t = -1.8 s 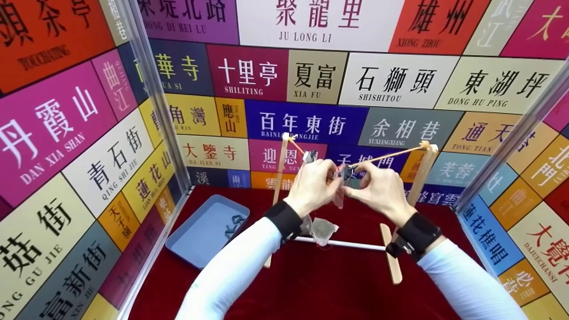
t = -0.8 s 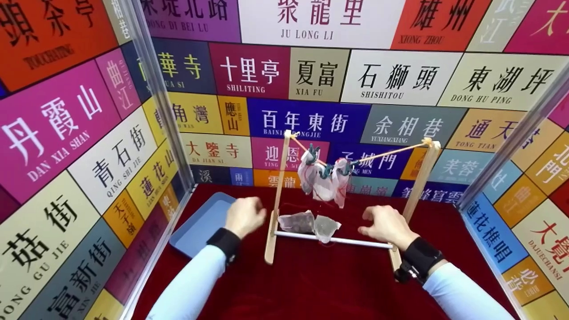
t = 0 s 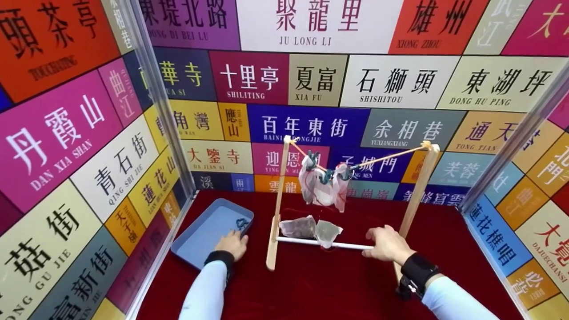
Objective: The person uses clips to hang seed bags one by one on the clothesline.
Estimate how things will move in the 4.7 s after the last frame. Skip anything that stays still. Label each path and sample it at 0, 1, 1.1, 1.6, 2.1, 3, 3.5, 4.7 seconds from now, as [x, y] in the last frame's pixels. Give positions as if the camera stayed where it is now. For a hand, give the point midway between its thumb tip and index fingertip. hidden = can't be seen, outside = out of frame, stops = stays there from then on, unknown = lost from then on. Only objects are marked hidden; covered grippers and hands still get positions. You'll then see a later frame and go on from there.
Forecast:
teal clip: [238, 232] hidden hidden [222, 232] [271, 240] [324, 254] [341, 254] [360, 230]
left hand: [249, 229] [218, 247] [219, 247] [230, 231] [282, 240] [339, 262] [325, 243] [335, 223]
right hand: [370, 243] [371, 251] [371, 251] [370, 253] [349, 254] [336, 257] [360, 257] [382, 232]

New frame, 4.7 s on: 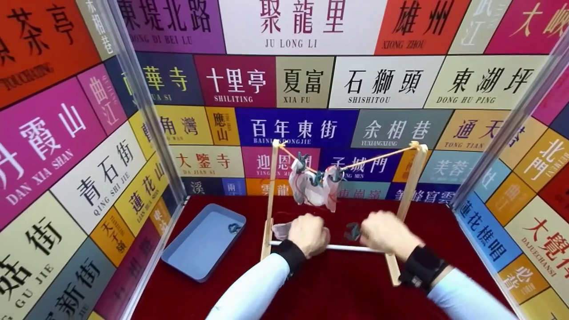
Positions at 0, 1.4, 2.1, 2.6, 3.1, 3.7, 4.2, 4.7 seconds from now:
teal clip: [352, 232] [349, 179] [354, 180] [348, 180] stops
left hand: [327, 226] [347, 173] [347, 181] [320, 205] [261, 222] [227, 234] [234, 235] [234, 237]
right hand: [374, 233] [367, 178] [357, 178] [369, 184] [359, 225] [364, 240] [365, 249] [365, 254]

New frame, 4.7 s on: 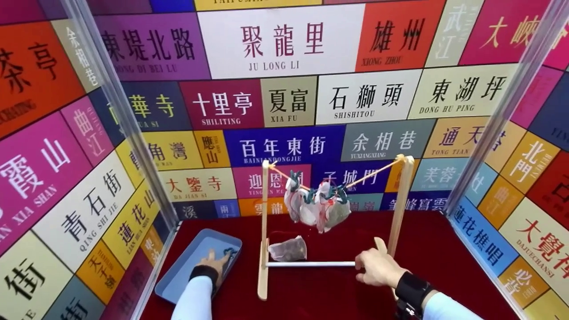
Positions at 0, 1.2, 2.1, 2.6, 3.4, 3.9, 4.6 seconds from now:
teal clip: [229, 253] [228, 254] [312, 277] [332, 281] [341, 290] [342, 291] [350, 232]
purple-brown mesh seed bag: [288, 250] [288, 250] [288, 250] [288, 250] [291, 247] [293, 246] [318, 255]
left hand: [229, 261] [240, 253] [321, 274] [301, 261] unknown
right hand: [364, 269] [345, 275] [326, 271] [349, 280] [360, 290] [361, 290] [373, 231]

